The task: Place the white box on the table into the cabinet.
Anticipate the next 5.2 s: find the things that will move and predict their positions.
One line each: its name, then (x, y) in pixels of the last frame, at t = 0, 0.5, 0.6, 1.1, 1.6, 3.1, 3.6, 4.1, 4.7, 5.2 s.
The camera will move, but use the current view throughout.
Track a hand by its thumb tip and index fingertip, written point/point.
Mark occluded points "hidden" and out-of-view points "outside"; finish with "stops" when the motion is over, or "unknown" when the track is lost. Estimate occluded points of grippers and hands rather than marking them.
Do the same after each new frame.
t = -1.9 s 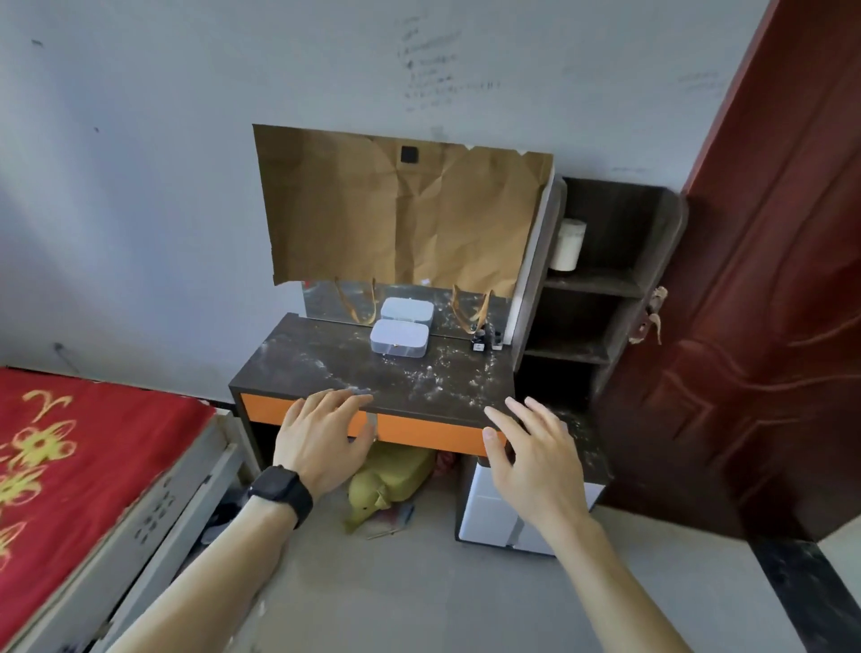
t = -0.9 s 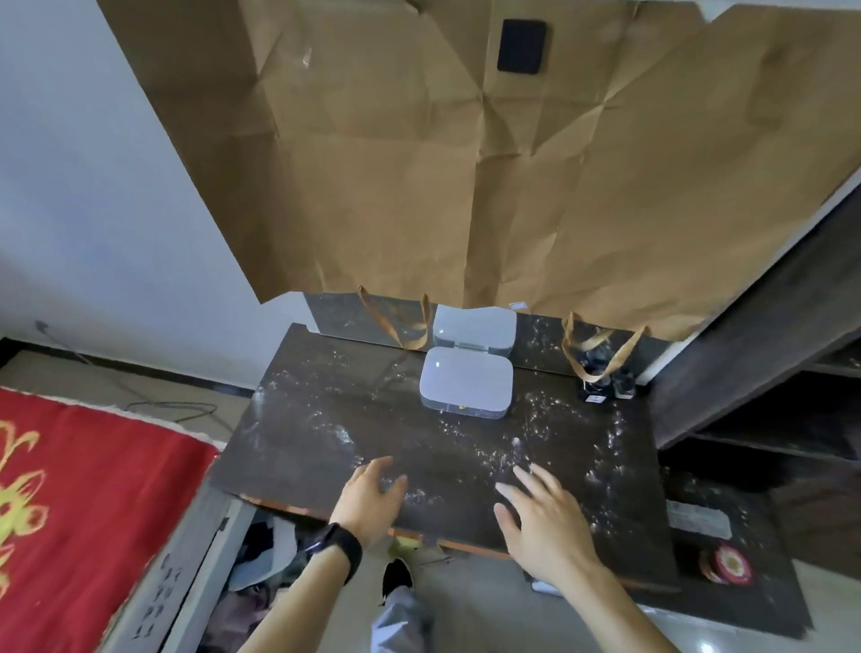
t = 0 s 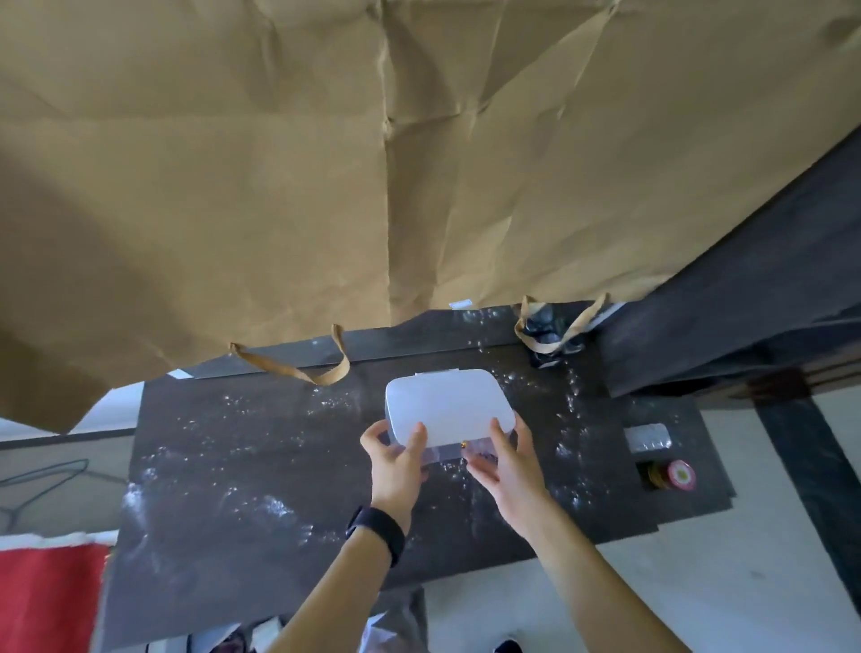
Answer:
white rounded box: (448, 409) (705, 465) (749, 457) (736, 361) (716, 338) (754, 342) stops
small clear plastic case: (647, 438) (647, 438) (647, 438) (647, 438) (647, 438) (741, 420) (717, 369) (705, 362) (698, 355) (700, 351)
small jar with pink flower lid: (673, 475) (673, 475) (673, 475) (673, 475) (673, 475) (817, 454) (785, 356) (752, 346) (750, 343) (744, 341)
left hand: (420, 424)/(394, 422) (652, 453)/(622, 421) (708, 431)/(675, 376) (813, 323)/outside (812, 353)/outside (736, 439)/(722, 442) (734, 387)/(732, 391) (708, 385)/(715, 393) (699, 366)/(714, 375) (706, 365)/(712, 375)
right hand: (486, 419)/(501, 409) (748, 498)/(763, 477) (790, 490)/(803, 473) (766, 381)/(764, 369) (747, 350)/(730, 352) (810, 470)/(813, 431) (773, 372)/(787, 334) (749, 376)/(755, 350) (741, 364)/(746, 333) (733, 367)/(741, 335)

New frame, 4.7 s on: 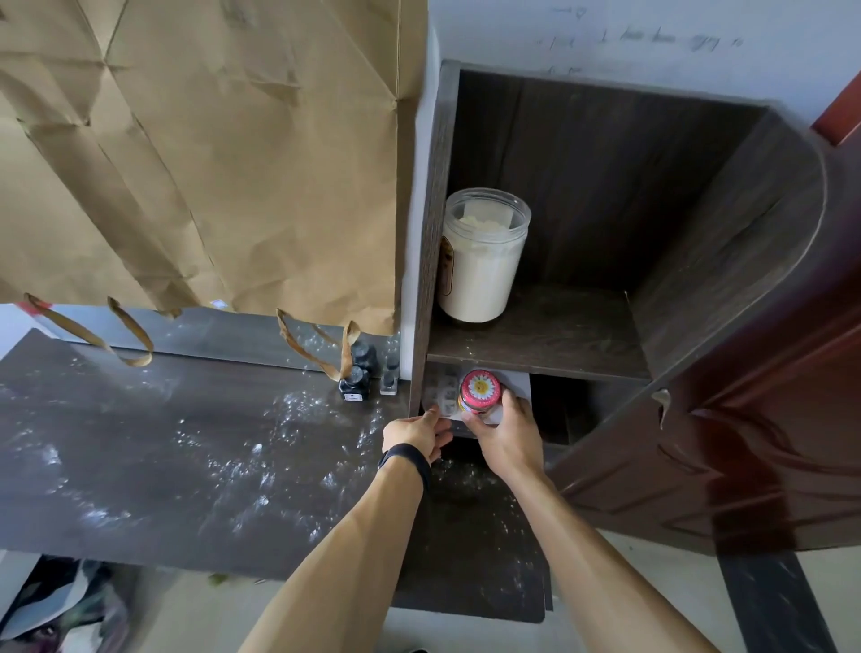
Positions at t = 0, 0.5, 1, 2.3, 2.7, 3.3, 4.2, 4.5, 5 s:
black ink bottle: (354, 386) (354, 386) (354, 386) (242, 454) (206, 484) (493, 483) (568, 420) (568, 421) (565, 395)
small clear bottle with black cap: (389, 380) (389, 380) (389, 380) (390, 380) (374, 393) (578, 571) (678, 583) (664, 569) (672, 597)
left hand: (436, 407)/(448, 418) (437, 405)/(445, 418) (358, 462)/(343, 445) (261, 458)/(241, 454) (230, 486)/(207, 477) (512, 502)/(483, 478) (575, 432)/(548, 418) (561, 448)/(557, 437) (562, 417)/(552, 401)
right hand: (465, 410)/(496, 387) (462, 412)/(496, 390) (397, 498)/(410, 472) (365, 393)/(397, 387) (355, 391)/(374, 398) (564, 566)/(572, 565) (670, 581)/(674, 573) (658, 568)/(661, 559) (663, 598)/(668, 587)

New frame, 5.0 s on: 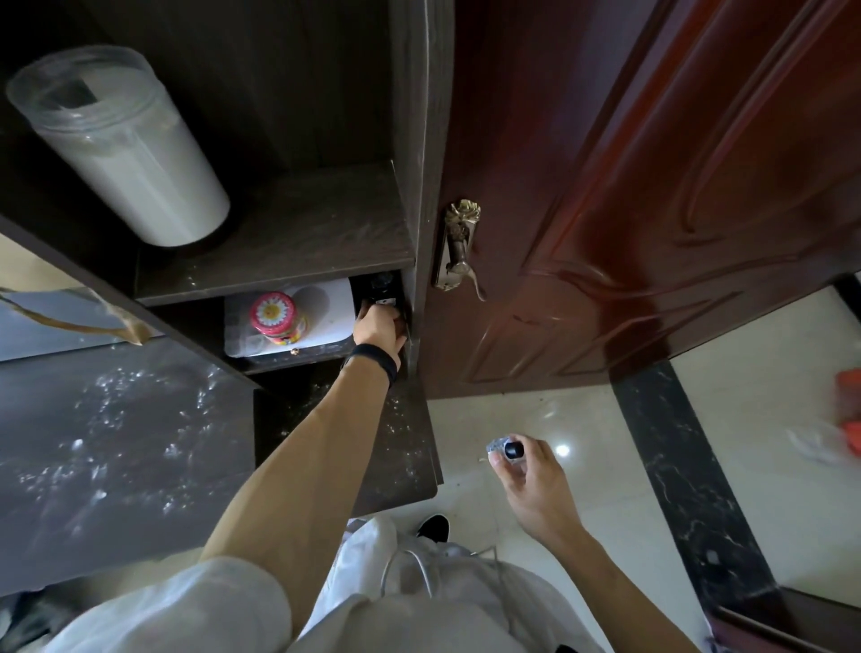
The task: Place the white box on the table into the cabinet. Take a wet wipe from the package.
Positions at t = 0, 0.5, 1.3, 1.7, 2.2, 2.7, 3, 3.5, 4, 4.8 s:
small clear bottle with black cap: (507, 450) (393, 369) (368, 328) (377, 317) (373, 305) (366, 311) (366, 311) hidden hidden hidden
left hand: (391, 317)/(386, 302) (301, 387)/(299, 346) (191, 362)/(168, 273) (195, 364)/(173, 276) (208, 364)/(177, 278) (318, 455)/(332, 390) (597, 641)/(622, 575) outside outside outside
right hand: (495, 455)/(505, 442) (383, 370)/(400, 361) (368, 385)/(367, 333) (372, 374)/(373, 319) (368, 362)/(369, 309) (421, 475)/(422, 444) outside outside outside outside

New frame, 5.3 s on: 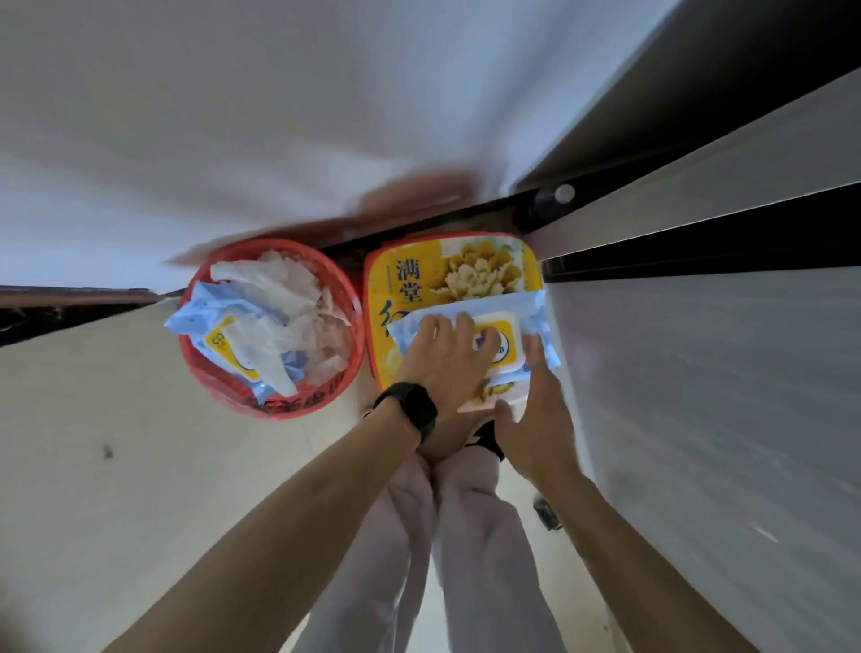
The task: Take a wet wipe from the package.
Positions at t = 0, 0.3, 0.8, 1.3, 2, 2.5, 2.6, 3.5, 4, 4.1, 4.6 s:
white wet wipe: hidden hidden hidden hidden hidden hidden hidden (602, 474) (566, 501) (570, 495) (543, 488)
left hand: (463, 389)/(463, 344) (468, 297)/(465, 269) (435, 387)/(440, 322) (408, 348)/(440, 327) (447, 379)/(439, 352) (447, 374)/(442, 337) (449, 374)/(444, 339) (477, 414)/(488, 350) (476, 405)/(512, 343) (481, 384)/(509, 329) (512, 382)/(508, 336)
right hand: (505, 401)/(531, 335) (499, 388)/(524, 333) (489, 346)/(513, 340) (436, 379)/(427, 377) (479, 359)/(479, 362) (482, 359)/(495, 345) (471, 377)/(480, 342) (667, 447)/(659, 459) (621, 463)/(614, 474) (626, 460)/(618, 467) (596, 459)/(590, 470)

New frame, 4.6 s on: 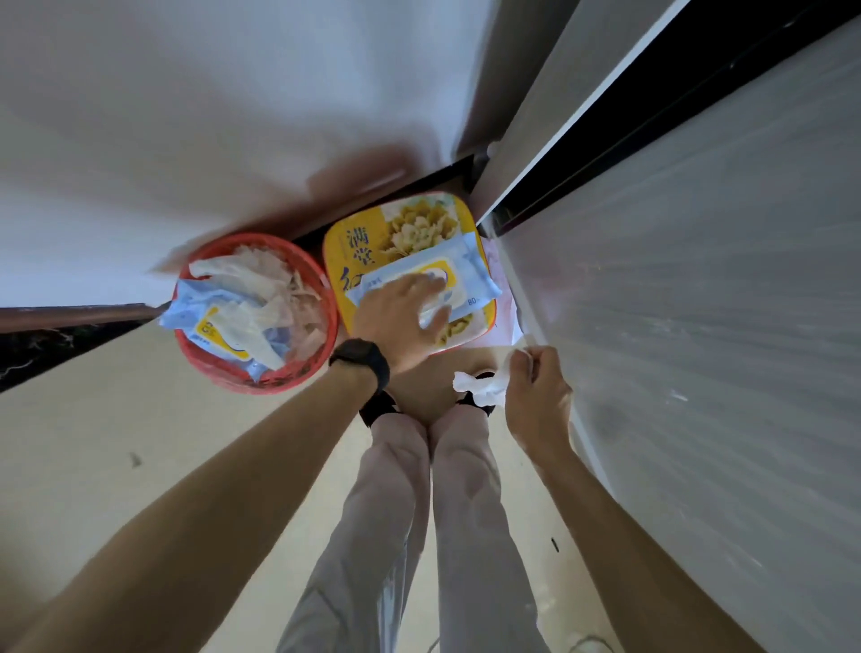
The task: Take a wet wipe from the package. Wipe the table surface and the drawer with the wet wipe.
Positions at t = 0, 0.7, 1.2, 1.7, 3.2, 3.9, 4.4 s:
blue wet wipe pack with flip lid: (424, 284) (433, 311) (433, 311) hidden hidden hidden hidden
white wet wipe: (484, 386) (517, 485) hidden hidden outside outside outside
left hand: (445, 304)/(439, 269) (463, 445)/(470, 446) unknown
right hand: (523, 354)/(521, 365) (620, 415)/(596, 431) unknown

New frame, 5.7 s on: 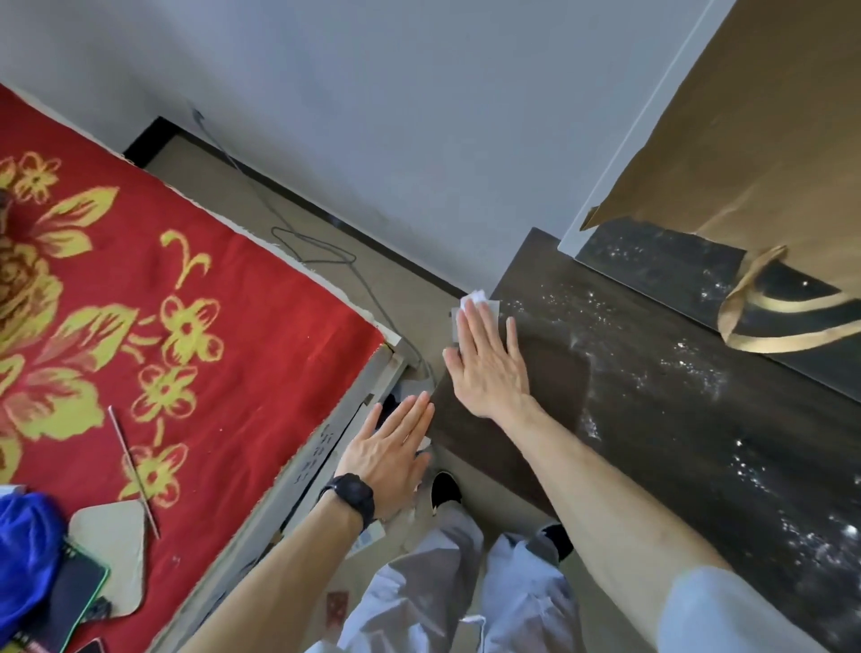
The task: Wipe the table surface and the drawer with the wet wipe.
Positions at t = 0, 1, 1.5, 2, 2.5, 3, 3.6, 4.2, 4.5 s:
white wet wipe: (475, 314) (572, 298) (598, 303) (631, 325) (603, 389) (522, 395) (574, 436) (590, 439) (759, 509)
left hand: (425, 456)/(425, 412) (476, 388)/(471, 343) (479, 389)/(471, 343) (477, 389)/(470, 346) (468, 429)/(458, 383) (411, 457)/(414, 412) (456, 473)/(468, 429) (500, 478)/(500, 436) (531, 462)/(542, 418)
right hand: (453, 348)/(471, 310) (525, 324)/(563, 294) (547, 325)/(588, 302) (577, 339)/(618, 325) (545, 408)/(591, 389) (477, 436)/(512, 398) (520, 467)/(562, 437) (544, 479)/(576, 441) (674, 499)/(736, 504)

